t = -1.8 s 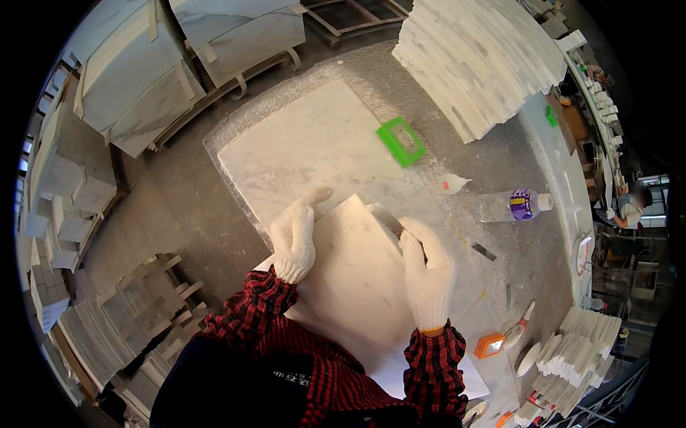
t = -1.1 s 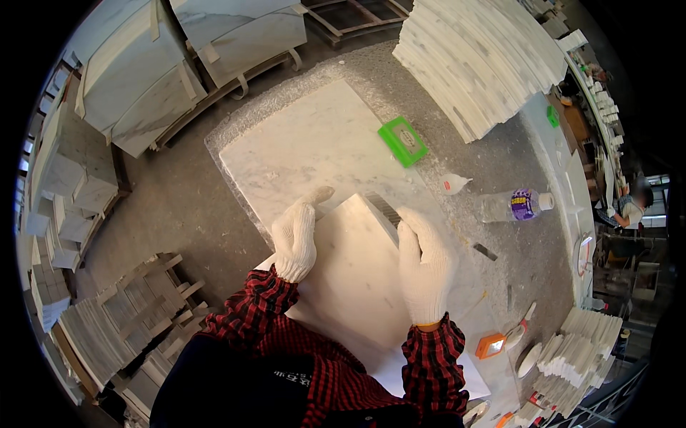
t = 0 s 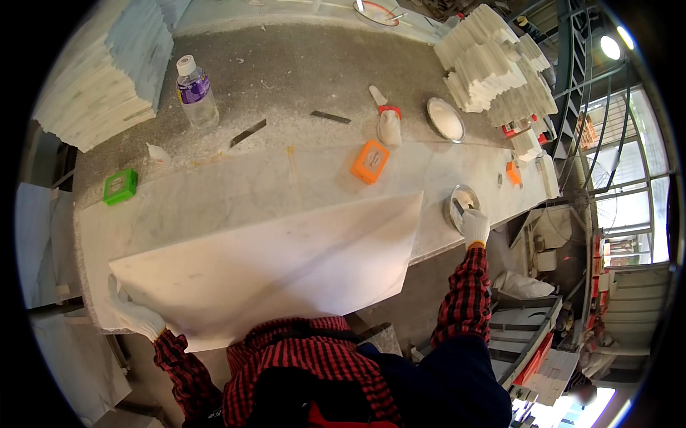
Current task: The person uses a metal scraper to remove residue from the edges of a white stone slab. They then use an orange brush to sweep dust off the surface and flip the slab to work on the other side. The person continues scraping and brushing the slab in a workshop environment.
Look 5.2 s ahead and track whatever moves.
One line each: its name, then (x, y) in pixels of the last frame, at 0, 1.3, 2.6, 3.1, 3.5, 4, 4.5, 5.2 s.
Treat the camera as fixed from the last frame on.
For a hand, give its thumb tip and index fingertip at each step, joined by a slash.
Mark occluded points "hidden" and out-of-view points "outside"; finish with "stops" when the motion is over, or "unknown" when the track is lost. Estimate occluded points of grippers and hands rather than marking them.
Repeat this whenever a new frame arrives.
white marble slab: (281, 267) (194, 296) (184, 301) (183, 301) (183, 301) (183, 304) (184, 304) (187, 301)
metal scraper blade: (459, 208) (132, 238) (131, 246) (129, 246) (129, 246) (135, 245) (139, 242) (133, 233)
left hand: (109, 297)/(113, 275) (124, 295)/(128, 275) stops
right hand: (465, 214)/(463, 213) (142, 231)/(142, 232) (140, 240)/(138, 234) (137, 240)/(137, 233) (137, 240)/(137, 233) (144, 238)/(143, 231) (151, 236)/(149, 228) (140, 223)/(143, 222)

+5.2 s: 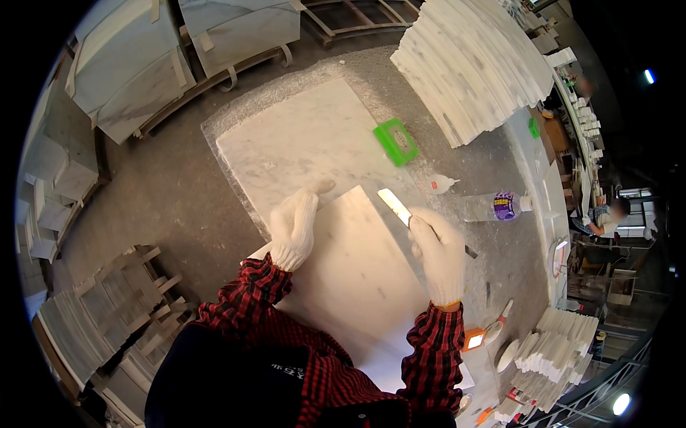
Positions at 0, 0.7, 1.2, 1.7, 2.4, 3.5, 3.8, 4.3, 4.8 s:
white marble slab: (352, 289) (353, 292) (354, 290) (359, 297) (365, 318) (349, 302) (346, 301) (344, 307) (341, 308)
metal scraper blade: (396, 207) (387, 210) (384, 210) (434, 267) hidden (395, 236) (379, 207) (368, 196) (365, 190)
left hand: (308, 194)/(325, 186) (311, 192)/(327, 185) (312, 190)/(328, 181) (293, 186)/(315, 183) (297, 194)/(299, 175) (312, 212)/(311, 224) (311, 215)/(307, 227) (307, 224)/(315, 228) (310, 224)/(315, 228)
right hand: (418, 222)/(410, 216) (412, 223)/(402, 218) (409, 223)/(401, 218) (448, 285)/(444, 274) (406, 276)/(398, 260) (414, 256)/(404, 251) (387, 228)/(380, 218) (381, 210)/(367, 212) (378, 204)/(365, 204)

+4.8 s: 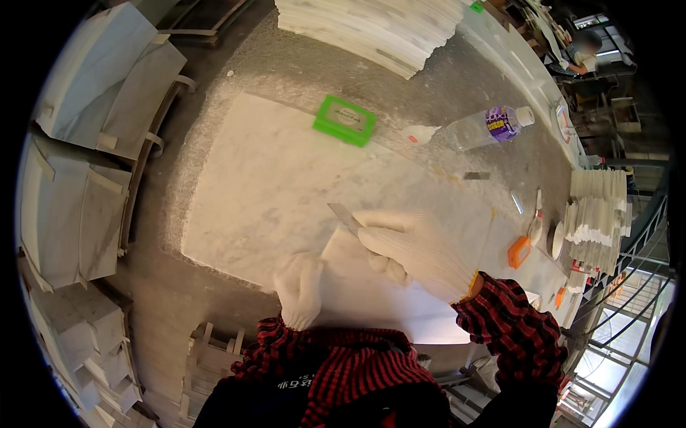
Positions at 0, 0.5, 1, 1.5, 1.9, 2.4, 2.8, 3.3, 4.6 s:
white marble slab: (388, 302) (390, 298) (394, 288) (400, 284) stops
metal scraper blade: (345, 218) (350, 223) (406, 200) (381, 237) (374, 227) (363, 223) (359, 222) (363, 223) (366, 216)
left hand: (314, 261)/(322, 259) (313, 264)/(320, 261) (314, 257)/(322, 259) (309, 244)/(317, 238) (308, 246)/(313, 234) (298, 250)/(300, 217) (297, 243)/(303, 217) stops
right hand: (367, 234)/(354, 227) (374, 237)/(360, 238) (418, 243)/(411, 201) (379, 265)/(387, 237) (370, 255)/(381, 218) (361, 247)/(372, 215) (365, 248)/(370, 214) stops

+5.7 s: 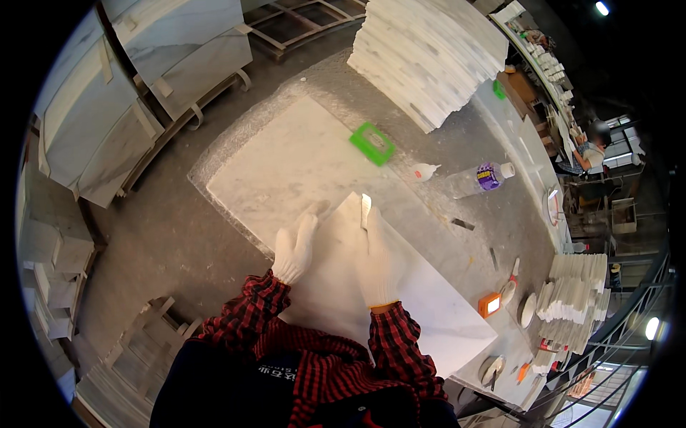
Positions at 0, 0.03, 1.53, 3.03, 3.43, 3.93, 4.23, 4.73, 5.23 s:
metal scraper blade: (366, 211) (364, 210) (356, 217) (394, 222) (394, 221) (405, 219) (409, 222) (361, 212) (354, 222)
left hand: (312, 215)/(322, 207) (312, 215)/(322, 208) (309, 215)/(321, 205) (343, 244)/(338, 203) (341, 242)/(331, 200) (368, 267)/(372, 231) (302, 202)/(285, 171) (320, 232)/(317, 218) (317, 234)/(318, 223)
right hand: (362, 237)/(371, 211) (360, 234)/(370, 208) (371, 236)/(365, 208) (394, 246)/(401, 220) (393, 243)/(403, 221) (402, 244)/(412, 220) (406, 248)/(413, 225) (358, 241)/(369, 215) (361, 250)/(366, 222)

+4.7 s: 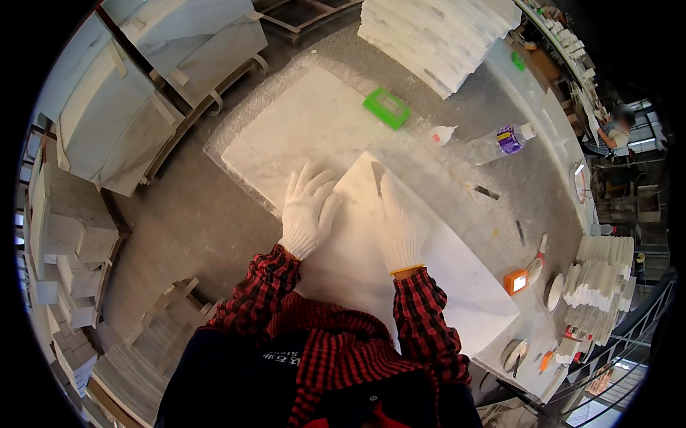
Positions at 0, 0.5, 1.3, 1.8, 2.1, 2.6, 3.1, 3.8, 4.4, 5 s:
metal scraper blade: (377, 178) (370, 187) (372, 187) (352, 205) (347, 200) (361, 202) (363, 213) (388, 189) (378, 185) (378, 183)
left hand: (335, 197)/(332, 184) (332, 199)/(333, 189) (332, 199)/(334, 189) (330, 193)/(327, 174) (339, 198)/(341, 201) (351, 205)/(354, 196) (351, 219)/(349, 212) (331, 193)/(332, 190) stops
right hand: (375, 207)/(386, 180) (378, 216)/(382, 187) (376, 214)/(380, 191) (357, 232)/(361, 209) (356, 222)/(357, 203) (360, 225)/(363, 228) (367, 236)/(368, 237) (385, 217)/(394, 191) (373, 219)/(380, 195) (372, 218)/(384, 192)

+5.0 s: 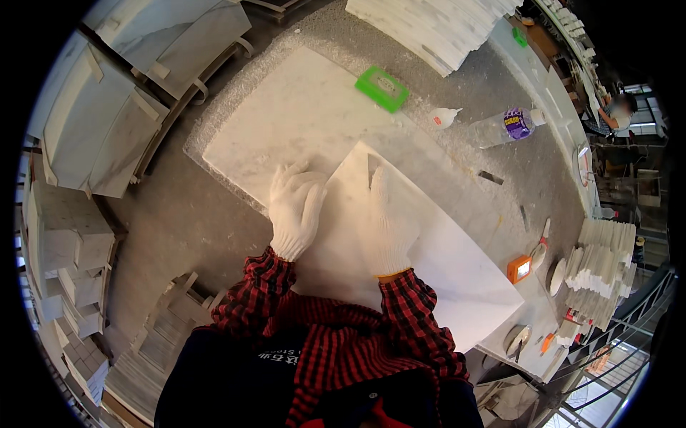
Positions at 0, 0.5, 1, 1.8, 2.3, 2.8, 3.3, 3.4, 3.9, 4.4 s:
metal scraper blade: (372, 170) (374, 166) (366, 171) (344, 161) (339, 186) (365, 182) (371, 182) (364, 172) (365, 175) (367, 167)
left hand: (319, 188)/(322, 184) (327, 189)/(328, 186) (320, 188)/(321, 187) (320, 188)/(320, 186) (318, 186)/(319, 184) (320, 192)/(321, 186) (321, 170)/(330, 170) (320, 166)/(335, 166) (299, 196)/(299, 171) (305, 194)/(303, 170)
right hand: (367, 208)/(378, 180) (362, 213)/(377, 187) (364, 204)/(378, 173) (348, 192)/(357, 160) (348, 202)/(352, 181) (369, 212)/(374, 183) (385, 213)/(383, 182) (374, 214)/(374, 179) (376, 218)/(377, 181) (378, 212)/(379, 174)

